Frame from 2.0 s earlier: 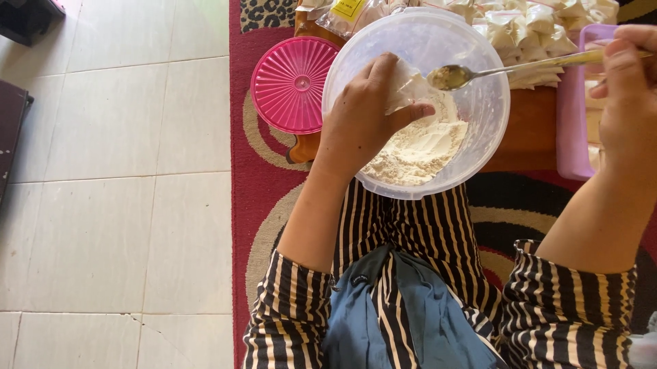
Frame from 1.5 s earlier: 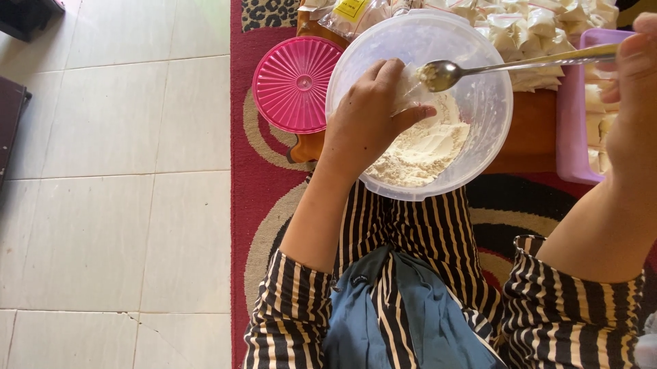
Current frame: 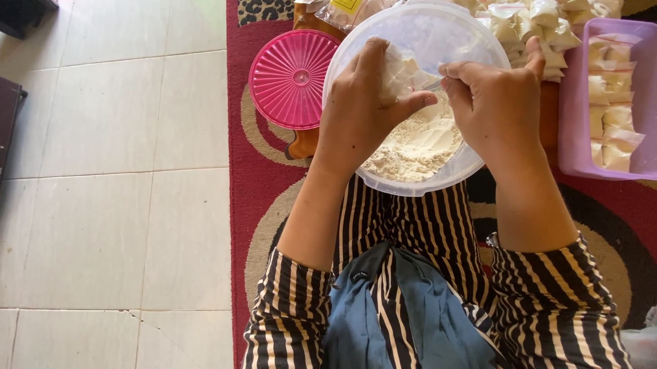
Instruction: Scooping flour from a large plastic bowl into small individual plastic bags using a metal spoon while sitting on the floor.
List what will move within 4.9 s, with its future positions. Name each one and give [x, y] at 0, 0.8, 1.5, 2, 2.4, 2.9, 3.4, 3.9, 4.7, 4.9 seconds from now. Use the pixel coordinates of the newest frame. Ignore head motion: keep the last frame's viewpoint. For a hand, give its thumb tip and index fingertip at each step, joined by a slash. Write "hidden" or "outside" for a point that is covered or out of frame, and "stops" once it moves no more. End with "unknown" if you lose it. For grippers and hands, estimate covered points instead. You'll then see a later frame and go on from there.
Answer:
long metal spoon: [435, 84] [437, 88] [444, 90] [507, 66] [518, 50] [467, 93] [505, 55] [434, 84] [440, 86] [446, 81]
small plastic bag of flour: [402, 76] [403, 79] [405, 82] [403, 86] [399, 90] [396, 91] [397, 84] stops
left hand: [434, 100]/[383, 41] [424, 98]/[385, 47] [431, 99]/[387, 51] [431, 107]/[388, 62] [430, 111]/[391, 66] [430, 106]/[389, 71] [428, 98]/[383, 56] [431, 100]/[394, 73] [432, 103]/[392, 66] [432, 100]/[388, 61]
right hand: [446, 76]/[447, 65] [450, 74]/[454, 71] [457, 71]/[459, 70] [617, 28]/[616, 17] outside [544, 86]/[563, 82] [612, 58]/[637, 33] [446, 73]/[452, 67] [450, 71]/[452, 66] [466, 66]/[464, 49]

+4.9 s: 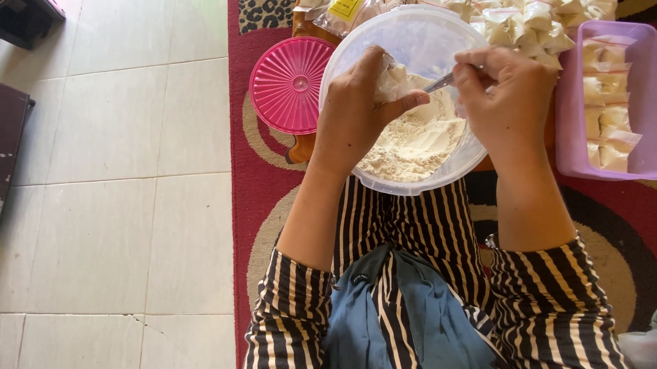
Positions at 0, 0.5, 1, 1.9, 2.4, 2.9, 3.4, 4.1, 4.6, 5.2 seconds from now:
long metal spoon: [441, 82] [514, 37] [462, 60] [438, 126] [458, 173] stops
small plastic bag of flour: [393, 83] [393, 86] [389, 78] [382, 51] [385, 46] [405, 79] [413, 93] [408, 73] [403, 75] [401, 74]
left hand: [428, 101]/[385, 63] [426, 105]/[388, 67] [424, 96]/[387, 67] [407, 60]/[377, 25] [413, 76]/[385, 33] [404, 108]/[409, 48] [400, 81]/[395, 63] [386, 48]/[391, 44] [385, 44]/[391, 42] [383, 40]/[392, 41]
right hand: [462, 68]/[459, 52] [651, 2]/outside [546, 7]/[564, 10] [445, 78]/[446, 90] [431, 71]/[438, 48] [417, 87]/[423, 80] [444, 72]/[441, 74] [440, 46]/[434, 49] [432, 47]/[424, 51] [432, 47]/[429, 47]

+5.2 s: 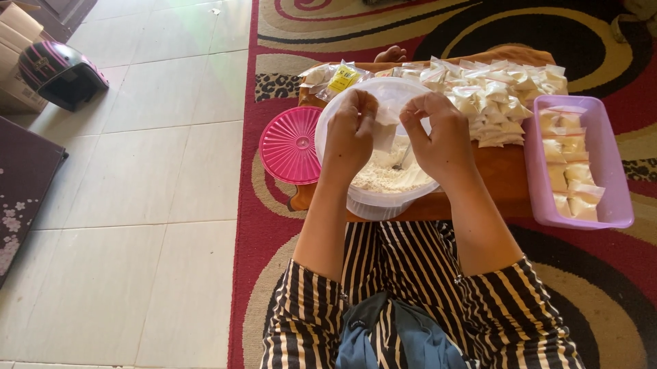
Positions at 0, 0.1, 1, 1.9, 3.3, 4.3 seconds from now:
small plastic bag of flour: [386, 129] [385, 130] [396, 132] [395, 135] stops
left hand: [372, 106]/[379, 107] [372, 105]/[380, 106] [391, 122]/[390, 100] [387, 119]/[374, 98] [380, 123]/[370, 110] [389, 128]/[381, 112]
right hand: [408, 112]/[406, 112] [400, 116]/[405, 105] [407, 122]/[411, 96] [408, 116]/[406, 103] [406, 125]/[409, 103] [402, 126]/[402, 105]

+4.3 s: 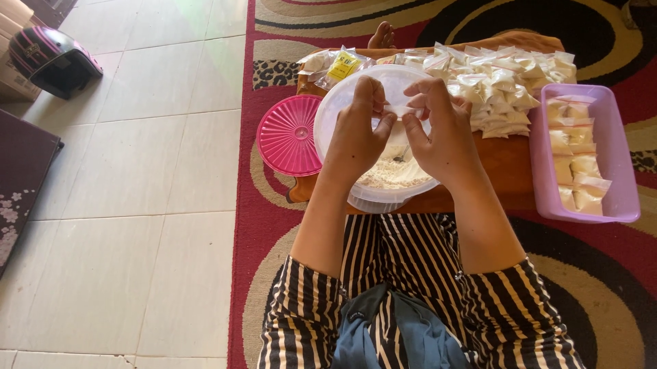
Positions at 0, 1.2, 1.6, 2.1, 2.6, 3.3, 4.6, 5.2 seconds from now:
small plastic bag of flour: [398, 129] [396, 125] [398, 124] [390, 127] [396, 128] [613, 125] [587, 171] [587, 145]
left hand: [392, 116]/[384, 99] [383, 104]/[368, 94] [382, 104]/[364, 94] [380, 108]/[368, 98] [391, 108]/[377, 101] [411, 127]/[402, 114] [412, 163]/[403, 149] [419, 176]/[403, 165]
right hand: [406, 114]/[407, 91] [418, 106]/[420, 94] [425, 106]/[427, 93] [398, 108]/[401, 104] [412, 110]/[411, 112] [644, 101]/[641, 108] [578, 171]/[597, 155] [505, 97]/[508, 91]

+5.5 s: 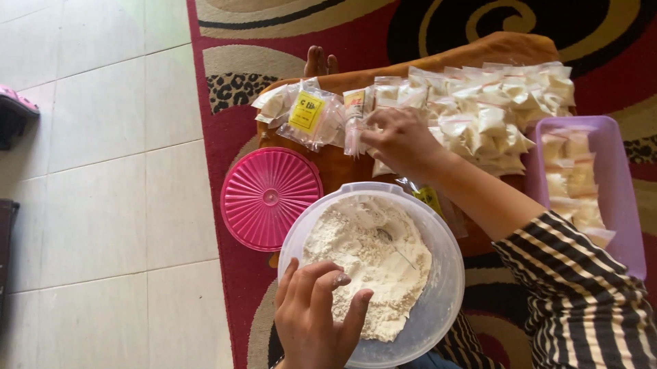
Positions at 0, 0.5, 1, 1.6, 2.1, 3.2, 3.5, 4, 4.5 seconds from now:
small empty clear zip bag: hidden [359, 125] [421, 91] [423, 128] [448, 99] [350, 238] [351, 248] stops
rolled bundle of empty plastic bags: [355, 121] [357, 121] [404, 122] [408, 151] [408, 176] hidden hidden hidden hidden
left hand: [367, 288]/[344, 281] [365, 265]/[342, 255] [364, 267]/[341, 257] [360, 257]/[338, 249] [358, 255]/[335, 243] [335, 243]/[333, 237] [336, 246]/[337, 244] [331, 244]/[330, 240] [347, 251]/[339, 247]
right hand: [372, 147]/[364, 138] [365, 129]/[361, 127] [442, 99]/[436, 88] [436, 128]/[438, 126] [473, 108]/[484, 110] [370, 230]/[365, 226] [366, 241]/[354, 227] [367, 244]/[359, 216] [362, 244]/[363, 221]

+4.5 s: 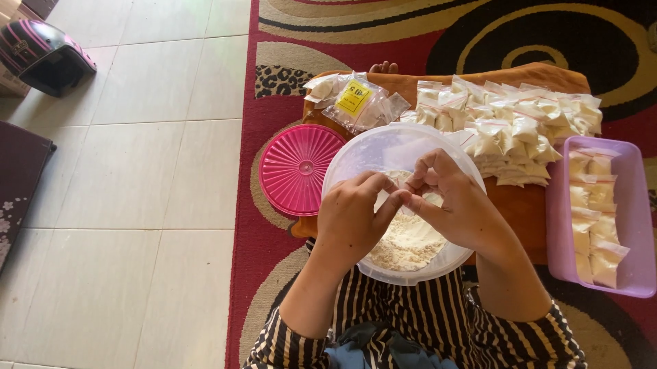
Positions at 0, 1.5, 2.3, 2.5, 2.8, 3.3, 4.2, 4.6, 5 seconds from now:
long metal spoon: [423, 207] [423, 207] [423, 207] [423, 207] [423, 207] [423, 207] [417, 173] [417, 175] [427, 176]
small empty clear zip bag: [402, 197] [396, 189] [427, 186] [421, 181] [420, 180] [396, 155] stops
left hand: [402, 191]/[393, 191] [389, 194]/[389, 190] [435, 214]/[422, 149] [420, 203]/[415, 157] [427, 200]/[420, 163] [413, 169]/[384, 136] stops
right hand: [410, 197]/[414, 176] [419, 197]/[403, 207] [454, 175]/[421, 181] [445, 181]/[413, 182] [443, 180]/[409, 178] [434, 200]/[439, 168] [427, 166]/[427, 169] [418, 167]/[421, 167] [464, 149]/[456, 146]

